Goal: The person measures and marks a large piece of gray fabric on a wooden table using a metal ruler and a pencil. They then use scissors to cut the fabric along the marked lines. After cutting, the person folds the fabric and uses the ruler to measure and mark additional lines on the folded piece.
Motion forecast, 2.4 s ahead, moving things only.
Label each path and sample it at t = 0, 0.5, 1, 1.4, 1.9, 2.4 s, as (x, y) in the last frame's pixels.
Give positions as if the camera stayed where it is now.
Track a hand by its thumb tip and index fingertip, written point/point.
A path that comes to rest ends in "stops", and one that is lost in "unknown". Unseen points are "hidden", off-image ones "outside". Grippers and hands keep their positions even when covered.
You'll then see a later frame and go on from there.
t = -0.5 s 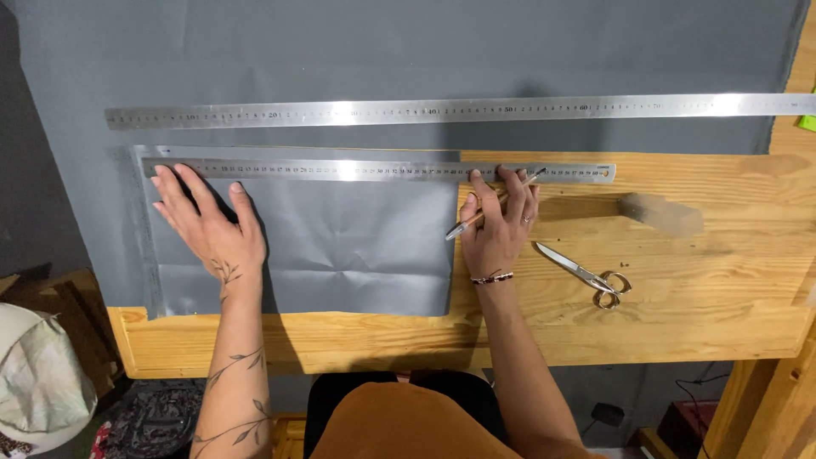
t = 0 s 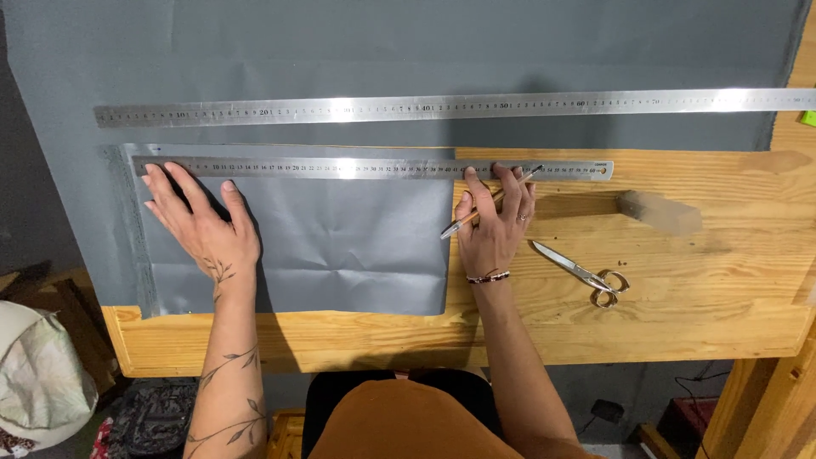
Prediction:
orange pencil: (491, 201) (491, 201) (491, 201) (490, 202) (437, 224) (43, 130)
left hand: (220, 184)/(168, 164) (220, 183)/(167, 164) (220, 183)/(167, 165) (221, 183)/(169, 163) (230, 183)/(161, 168) (203, 200)/(152, 181)
right hand: (471, 191)/(467, 173) (471, 192)/(466, 174) (471, 193)/(466, 173) (471, 191)/(465, 174) (433, 193)/(428, 175) (55, 159)/(61, 160)

